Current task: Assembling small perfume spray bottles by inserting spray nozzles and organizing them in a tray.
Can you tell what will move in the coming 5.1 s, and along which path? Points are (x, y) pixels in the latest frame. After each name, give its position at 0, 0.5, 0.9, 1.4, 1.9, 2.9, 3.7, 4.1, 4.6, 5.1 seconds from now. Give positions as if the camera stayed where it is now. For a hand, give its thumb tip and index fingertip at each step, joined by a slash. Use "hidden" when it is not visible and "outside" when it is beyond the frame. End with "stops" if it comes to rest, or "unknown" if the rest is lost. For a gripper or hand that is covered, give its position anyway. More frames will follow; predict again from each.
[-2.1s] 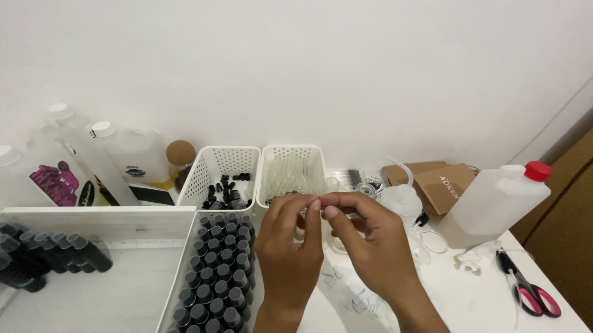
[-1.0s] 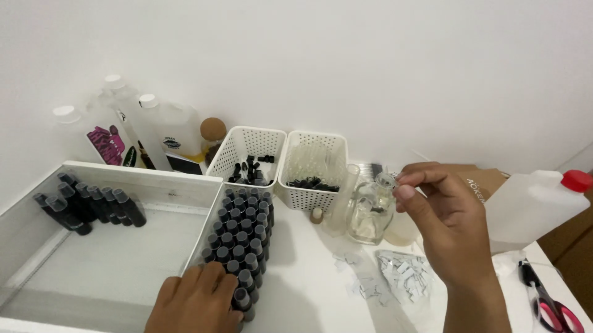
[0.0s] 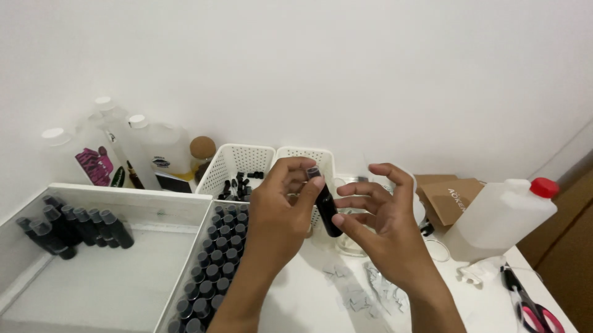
black spray bottle with clear cap: (325, 203) (359, 170) (320, 156) (307, 155) (314, 154) (315, 157) (309, 153) (306, 153) (315, 152) (311, 152)
clear sticker with white logo: (367, 186) (363, 181) (361, 178) (331, 178) (316, 173) (320, 174) (313, 176) (317, 176) (318, 175) (323, 176)
left hand: (319, 179)/(317, 168) (362, 191)/(364, 173) (325, 174)/(316, 158) (306, 171)/(317, 163) (308, 193)/(318, 144) (309, 190)/(311, 148) (307, 185)/(321, 153) (300, 182)/(320, 153) (317, 181)/(312, 146) (315, 182)/(313, 148)
right hand: (338, 219)/(370, 172) (367, 189)/(411, 165) (372, 184)/(367, 183) (344, 179)/(333, 178) (327, 174)/(317, 171) (331, 172)/(319, 169) (323, 174)/(317, 184) (329, 173)/(319, 175) (332, 175)/(326, 179) (336, 175)/(328, 170)

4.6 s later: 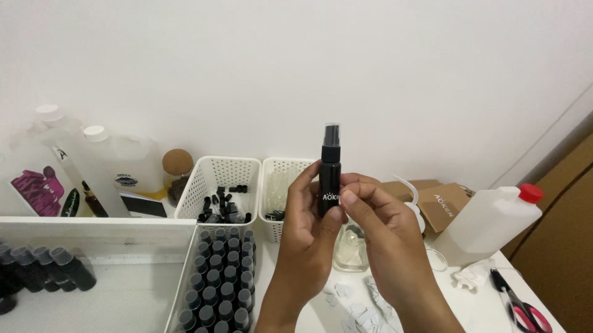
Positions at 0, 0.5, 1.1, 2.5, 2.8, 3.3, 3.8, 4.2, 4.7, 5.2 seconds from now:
black spray bottle with clear cap: (330, 171) (324, 171) (324, 172) (326, 172) (327, 171) (326, 174) (328, 173) (331, 173) (326, 172) (314, 171)
clear sticker with white logo: (332, 196) (334, 195) (332, 198) (341, 195) (347, 192) (332, 198) (328, 197) (331, 196) (325, 196) (315, 194)
left hand: (339, 206)/(322, 164) (334, 207)/(322, 166) (328, 214)/(328, 165) (327, 213)/(316, 161) (340, 210)/(323, 162) (340, 210)/(320, 157) (328, 201)/(318, 159) (331, 201)/(321, 160) (324, 199)/(317, 159) (314, 198)/(311, 160)
right hand: (348, 196)/(341, 201) (351, 195)/(338, 189) (348, 197)/(341, 200) (358, 194)/(349, 191) (363, 192)/(355, 190) (347, 198)/(340, 201) (341, 197)/(332, 195) (344, 196)/(333, 191) (339, 196)/(333, 198) (360, 196)/(352, 190)

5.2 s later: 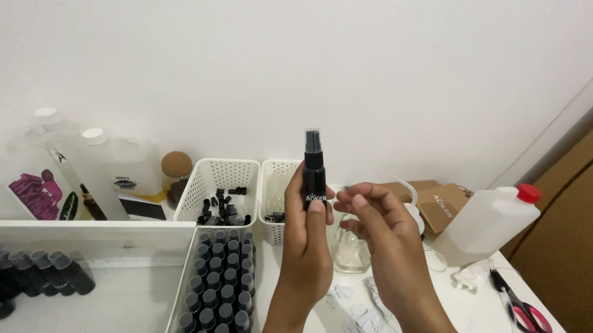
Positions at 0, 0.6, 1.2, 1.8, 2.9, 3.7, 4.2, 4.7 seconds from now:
black spray bottle with clear cap: (314, 174) (372, 177) (385, 201) (404, 220) (481, 218) (319, 287) outside (11, 296)
clear sticker with white logo: (315, 198) (355, 210) (361, 230) (372, 239) (430, 222) hidden hidden hidden
left hand: (315, 202)/(311, 163) (356, 211)/(359, 170) (355, 224)/(353, 182) (364, 229)/(366, 187) (425, 225)/(432, 177) (326, 244)/(308, 235) outside outside/(9, 285)
right hand: (360, 199)/(352, 193) (361, 214)/(368, 205) (378, 221)/(372, 217) (385, 231)/(369, 196) (453, 207)/(440, 181) (336, 257)/(329, 220) (435, 205)/(435, 192) (439, 204)/(435, 195)

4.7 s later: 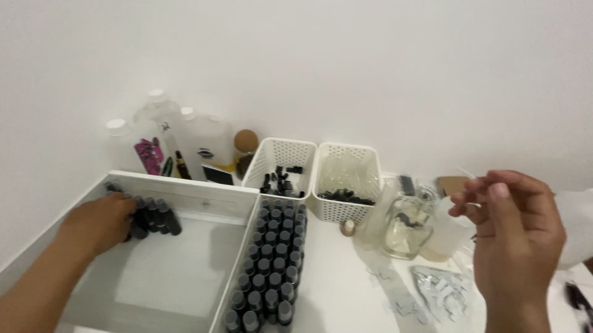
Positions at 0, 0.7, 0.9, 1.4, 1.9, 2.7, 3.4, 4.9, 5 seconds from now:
black spray bottle with clear cap: (132, 225) (153, 223) (164, 221) stops
clear sticker with white logo: hidden hidden hidden hidden (417, 271) (409, 280) (397, 201) (402, 183) (402, 182)
small white sticker backing paper: hidden hidden hidden hidden (417, 271) (409, 280) (397, 201) (402, 183) (402, 182)
left hand: (124, 223)/(132, 217) (222, 197)/(225, 180) (365, 285)/(377, 274) (379, 288)/(388, 297) (411, 272)/(412, 275) (396, 276)/(406, 279) (391, 206)/(393, 201) (381, 201)/(402, 182) (379, 202)/(403, 181)
right hand: (496, 188)/(493, 179) (530, 184)/(522, 177) (542, 186)/(533, 179) (527, 187)/(515, 177) (524, 186)/(514, 178) (484, 188)/(468, 181) (415, 207)/(406, 202) (405, 191)/(403, 187) (406, 191)/(404, 187)

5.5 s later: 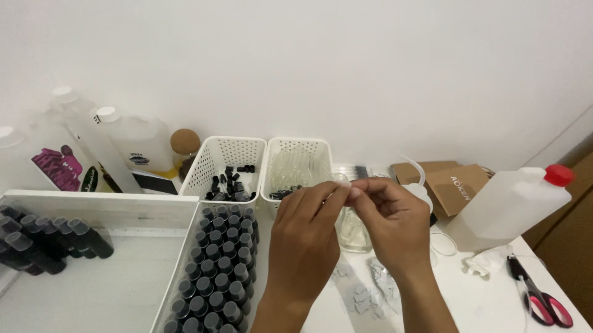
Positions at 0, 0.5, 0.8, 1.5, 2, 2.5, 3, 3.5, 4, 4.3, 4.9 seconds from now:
clear sticker with white logo: (348, 186) (342, 184) (341, 185) (336, 200) (299, 192) (299, 194) (302, 193) (303, 194) (313, 199) (330, 195) (344, 197)
small white sticker backing paper: (347, 185) (341, 183) (341, 185) (336, 201) (367, 249) (341, 266) hidden hidden hidden hidden hidden
left hand: (331, 203)/(347, 187) (323, 205)/(340, 187) (329, 202)/(340, 188) (330, 200)/(333, 204) (283, 189)/(289, 191) (285, 188)/(289, 191) (290, 189)/(295, 194) (291, 188)/(295, 193) (303, 190)/(306, 192) (327, 201)/(324, 197) (331, 202)/(330, 191)
right hand: (352, 190)/(351, 190) (348, 191)/(344, 189) (349, 191)/(346, 190) (342, 202)/(342, 202) (383, 245)/(377, 252) (346, 261)/(347, 275) (348, 260)/(347, 265) (357, 247)/(340, 250) (333, 208)/(324, 202) (341, 200)/(331, 199) (357, 199)/(352, 203)

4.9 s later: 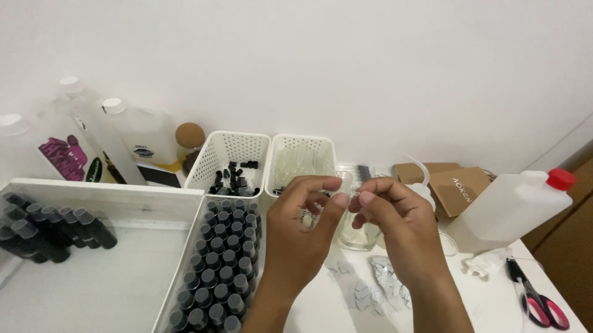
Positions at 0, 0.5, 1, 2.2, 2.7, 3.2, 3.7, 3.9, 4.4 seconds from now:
black spray bottle with clear cap: hidden hidden hidden (345, 159) (308, 157) (321, 155) (334, 151) (339, 151) (342, 154)
clear sticker with white logo: (353, 193) (344, 193) (393, 184) (408, 145) (344, 171) (325, 177) (335, 172) (338, 173) (338, 176)
left hand: (342, 197)/(341, 187) (332, 195)/(331, 201) (253, 208)/(261, 204) (352, 182)/(348, 162) (306, 170)/(305, 149) (313, 173)/(310, 157) (318, 176)/(322, 152) (328, 182)/(327, 152) (338, 185)/(329, 156)
right hand: (365, 196)/(360, 199) (354, 196)/(357, 197) (409, 177)/(414, 175) (348, 188)/(400, 160) (361, 178)/(353, 178) (339, 180)/(333, 180) (349, 175)/(342, 171) (353, 174)/(345, 178) (353, 177)/(345, 180)

